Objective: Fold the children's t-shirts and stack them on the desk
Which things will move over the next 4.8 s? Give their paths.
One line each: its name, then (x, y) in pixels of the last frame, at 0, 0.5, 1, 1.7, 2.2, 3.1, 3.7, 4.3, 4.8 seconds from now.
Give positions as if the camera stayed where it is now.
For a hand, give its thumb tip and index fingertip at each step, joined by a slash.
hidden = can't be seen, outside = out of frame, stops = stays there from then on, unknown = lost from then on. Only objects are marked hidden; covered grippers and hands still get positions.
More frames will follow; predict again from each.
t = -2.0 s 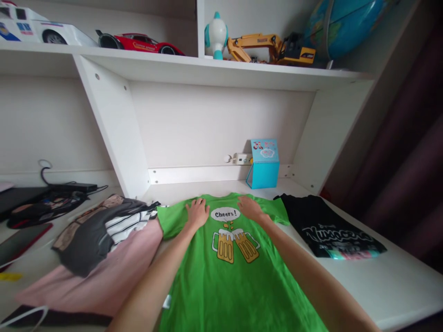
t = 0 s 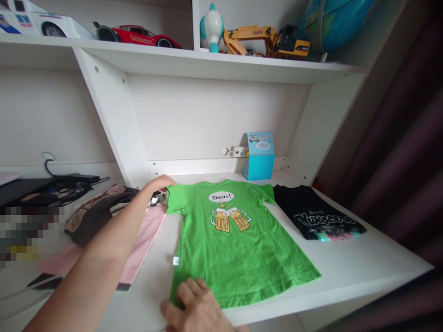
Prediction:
green t-shirt with beer mug print: (235, 238) (249, 237) (250, 236) (248, 237) (250, 239) (243, 239) (239, 242) (239, 241) (230, 234)
left hand: (178, 184)/(176, 184) (219, 168)/(219, 167) (224, 188)/(223, 184) (223, 200)/(216, 188) unknown
right hand: outside/(165, 307) (240, 283)/(239, 284) (233, 295)/(226, 270) (263, 193)/(266, 191) (264, 190)/(267, 190) (221, 184)/(220, 179) (276, 279)/(275, 263) (276, 255)/(267, 254) (264, 279)/(255, 247)

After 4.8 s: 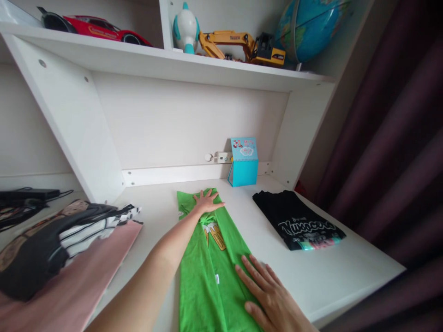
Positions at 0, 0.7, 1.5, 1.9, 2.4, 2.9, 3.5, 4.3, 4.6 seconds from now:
green t-shirt with beer mug print: (212, 254) (211, 265) (205, 264) (201, 264) (202, 261) (193, 245) (207, 253) (200, 273) (211, 267)
left hand: (223, 206)/(218, 193) (203, 205)/(194, 194) unknown
right hand: (247, 310)/(236, 271) outside/(239, 282) unknown

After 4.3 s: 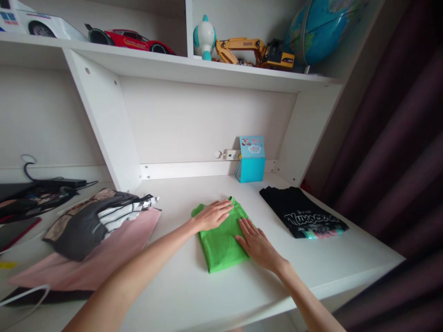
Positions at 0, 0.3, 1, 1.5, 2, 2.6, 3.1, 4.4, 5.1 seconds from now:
green t-shirt with beer mug print: (223, 237) (228, 237) (239, 231) (305, 198) (305, 208) (301, 208) stops
white t-shirt with black stripes: (122, 214) (122, 214) (122, 214) (122, 214) (122, 214) (130, 188) (213, 196) (246, 200) (223, 243)
left hand: (229, 216)/(235, 207) (209, 214)/(207, 203) (222, 230)/(221, 215) (287, 208)/(283, 195) (238, 221)/(239, 212) (123, 161)/(122, 162) (200, 151)/(197, 158) (156, 97)/(150, 98) (196, 212)/(198, 202)
right hand: (237, 235)/(240, 219) (240, 244)/(246, 226) (261, 224)/(258, 221) (324, 196)/(323, 189) (279, 209)/(280, 197) (273, 191)/(271, 186) (240, 171)/(242, 172) unknown

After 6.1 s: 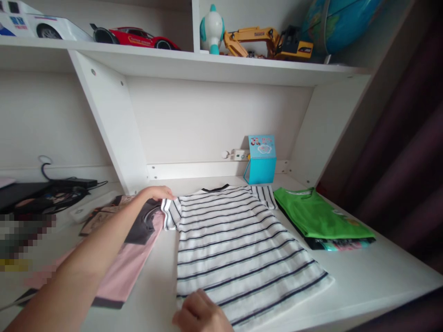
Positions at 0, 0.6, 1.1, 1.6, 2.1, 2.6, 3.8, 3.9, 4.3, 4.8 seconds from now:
white t-shirt with black stripes: (242, 243) (253, 244) (250, 245) (244, 247) (245, 250) (230, 253) (229, 246) (229, 244) stops

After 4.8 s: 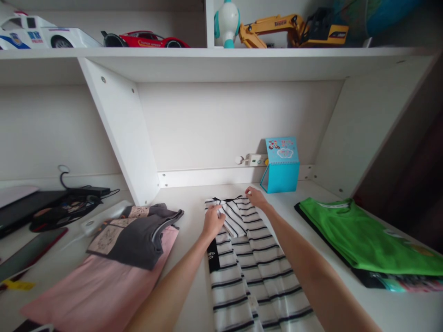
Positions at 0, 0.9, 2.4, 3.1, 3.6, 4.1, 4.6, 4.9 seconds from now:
white t-shirt with black stripes: (249, 263) (249, 281) (245, 290) outside (246, 268) (241, 263) (240, 263) (253, 209)
left hand: (221, 214)/(223, 207) (224, 213)/(222, 204) (236, 241)/(229, 221) outside (220, 234)/(216, 233) (214, 229)/(208, 228) (213, 225)/(209, 218) (215, 196)/(214, 179)
right hand: (245, 195)/(246, 192) outside/(289, 318) outside unknown

